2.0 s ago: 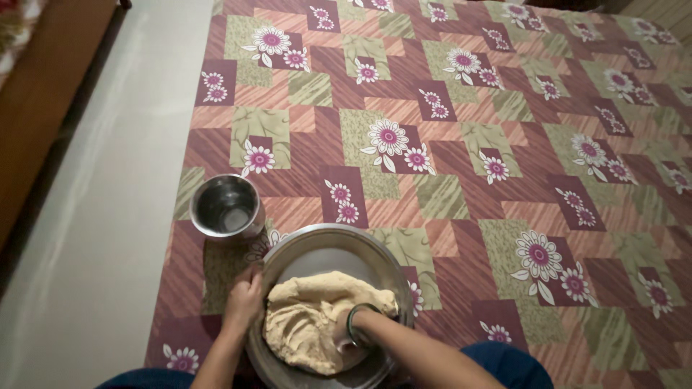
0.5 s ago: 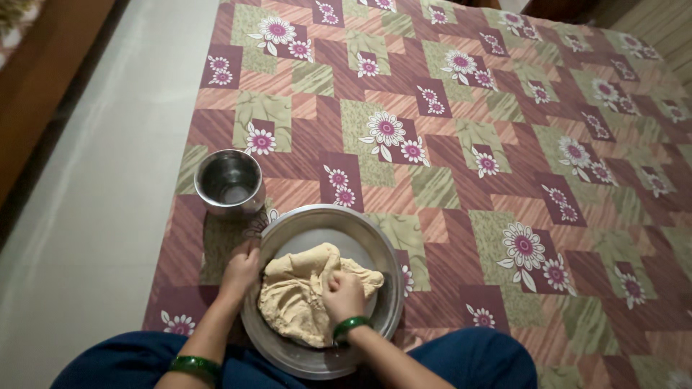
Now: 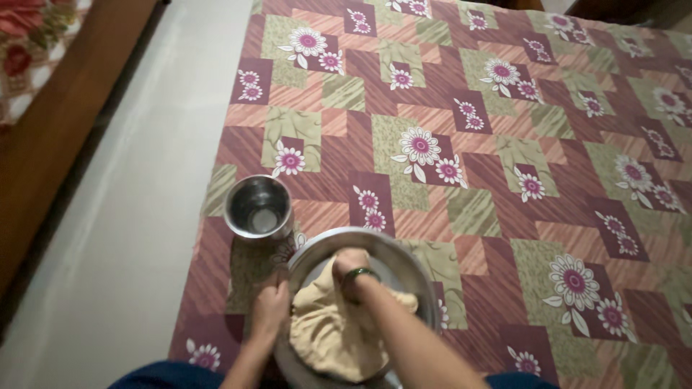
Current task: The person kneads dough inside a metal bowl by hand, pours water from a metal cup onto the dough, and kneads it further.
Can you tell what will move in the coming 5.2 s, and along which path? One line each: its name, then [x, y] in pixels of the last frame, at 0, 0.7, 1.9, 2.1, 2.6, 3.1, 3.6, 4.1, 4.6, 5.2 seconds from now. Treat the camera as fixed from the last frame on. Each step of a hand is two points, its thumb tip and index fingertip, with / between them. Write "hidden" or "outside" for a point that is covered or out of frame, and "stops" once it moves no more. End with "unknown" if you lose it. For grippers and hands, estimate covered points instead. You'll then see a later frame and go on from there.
pale wheat dough: [342, 322] [361, 310] [357, 310] [356, 304] [344, 315] [347, 319] [347, 313] [341, 314] [343, 309] [350, 312]
left hand: [285, 276]/[284, 292] [300, 261]/[303, 265] [296, 255]/[300, 259] [295, 256]/[299, 256] [292, 263]/[294, 263] [297, 261]/[302, 263] [297, 262]/[300, 265] [294, 261]/[298, 266] [293, 266]/[292, 274] [299, 260]/[302, 266]
right hand: [338, 270]/[337, 269] [323, 290]/[324, 295] [300, 293]/[301, 296] [318, 321]/[318, 321] [342, 296]/[349, 293] [395, 289]/[400, 292] [349, 283]/[356, 281] [354, 319]/[358, 319] [334, 277]/[335, 282] [324, 273]/[324, 276]

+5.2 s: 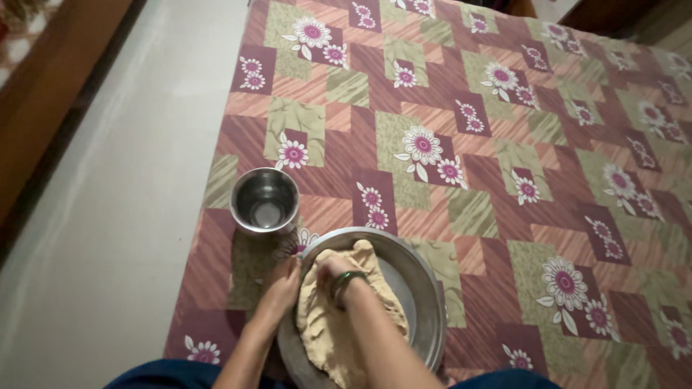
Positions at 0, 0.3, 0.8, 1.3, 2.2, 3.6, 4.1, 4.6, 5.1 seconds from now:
pale wheat dough: [346, 311] [346, 310] [349, 311] [341, 340] [358, 354] [384, 281] [371, 286] [355, 355] [361, 344]
left hand: [297, 258]/[300, 264] [301, 253]/[302, 257] [301, 252]/[302, 253] [300, 251]/[301, 259] [301, 251]/[304, 257] [302, 249]/[304, 256] [302, 247]/[299, 259] [297, 254]/[297, 257] [287, 280]/[289, 292]
right hand: [320, 272]/[320, 274] [315, 261]/[317, 266] [356, 256]/[367, 247] [354, 329]/[351, 304] [394, 343]/[399, 309] [392, 306]/[386, 272] [363, 308]/[363, 262] [372, 364]/[363, 342] [342, 359]/[341, 347]

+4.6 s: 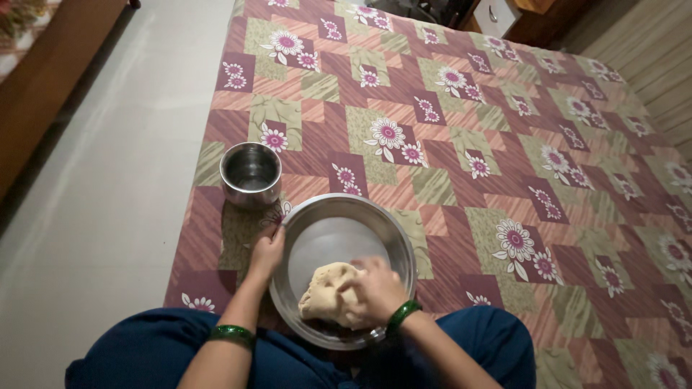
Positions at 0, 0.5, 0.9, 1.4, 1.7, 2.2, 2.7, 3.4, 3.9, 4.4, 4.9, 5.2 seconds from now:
pale wheat dough: [336, 294] [343, 309] [340, 295] [337, 290] [335, 297] [337, 283] [334, 296] [331, 285] stops
small steel cup: [252, 174] [252, 174] [252, 174] [252, 174] [252, 174] [252, 174] [252, 174] [252, 174] [250, 171] [280, 190] [302, 238] [302, 241]
left hand: [282, 227]/[282, 233] [274, 247]/[276, 260] [271, 247]/[273, 253] [267, 233]/[268, 235] [271, 240]/[273, 242] [272, 231]/[274, 235] [274, 236]/[277, 237] [272, 227]/[261, 230] [280, 184]/[224, 154] [309, 209]/[256, 166] [328, 259]/[294, 210] [327, 262]/[298, 212]
right hand: [353, 308]/[344, 291] [327, 320]/[326, 312] [319, 286]/[318, 289] [301, 312]/[307, 310] [288, 290]/[287, 293] [292, 286]/[295, 289] [307, 323]/[309, 326] [320, 283]/[330, 285] [328, 254]/[335, 254] [364, 235]/[345, 230] [346, 246]/[335, 239] [340, 247]/[328, 242]

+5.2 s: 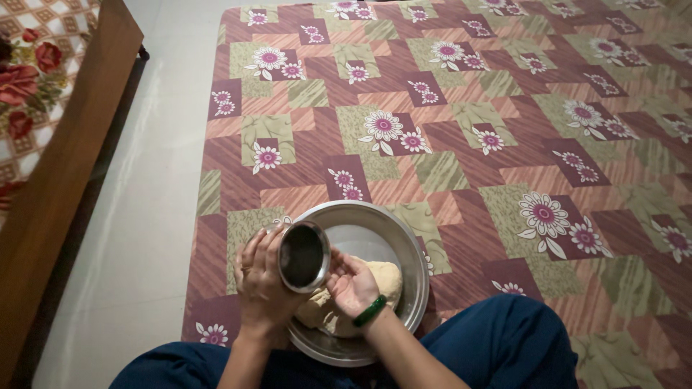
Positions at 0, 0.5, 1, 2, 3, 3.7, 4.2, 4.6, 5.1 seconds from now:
small steel cup: [294, 257] [292, 258] [291, 256] [237, 205] [244, 191] stops
left hand: [321, 276]/[281, 230] [322, 276]/[288, 233] [315, 270]/[287, 233] [269, 209]/[211, 197] [275, 238]/[241, 236] [279, 249]/[279, 258] [280, 252]/[283, 251] stops
right hand: [347, 253]/[333, 251] [344, 257]/[331, 256] [340, 257]/[326, 254] [357, 257]/[366, 275] [371, 282]/[380, 278] [360, 315]/[363, 316] [351, 311]/[353, 301] [350, 313]/[359, 312] [326, 316]/[326, 318]

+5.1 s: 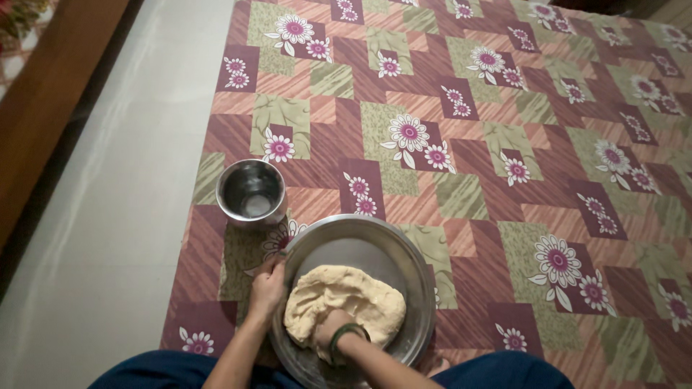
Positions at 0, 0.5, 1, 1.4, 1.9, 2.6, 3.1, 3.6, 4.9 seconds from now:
pale wheat dough: [343, 310] [343, 312] [342, 313] [343, 303] [346, 306] [345, 300] [341, 303] [334, 306] [339, 297]
left hand: [280, 260]/[286, 256] [272, 261]/[277, 273] [282, 255]/[285, 260] [281, 257]/[283, 259] [283, 253]/[282, 263] [280, 250]/[284, 251] [281, 254]/[278, 268] [277, 259]/[275, 271] [279, 247]/[284, 253]
right hand: [318, 329]/[316, 330] [331, 346]/[324, 340] [317, 283]/[315, 288] [310, 267]/[309, 273] [301, 330]/[307, 326] [295, 292]/[295, 292] [389, 305]/[401, 306] [362, 274]/[363, 278] [338, 264]/[337, 265]

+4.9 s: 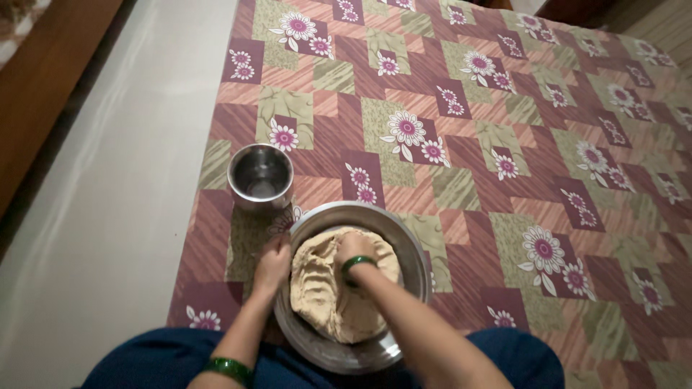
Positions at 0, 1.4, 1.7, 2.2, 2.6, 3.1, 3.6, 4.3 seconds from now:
pale wheat dough: [343, 283] [344, 281] [340, 284] [342, 279] [345, 275] [323, 270] [329, 278] [332, 298]
right hand: [341, 253]/[340, 254] [373, 306]/[376, 307] [361, 297]/[366, 294] [355, 265]/[355, 263] [370, 281]/[394, 268] [323, 269]/[333, 264] [341, 262]/[358, 246] [312, 289]/[301, 273]

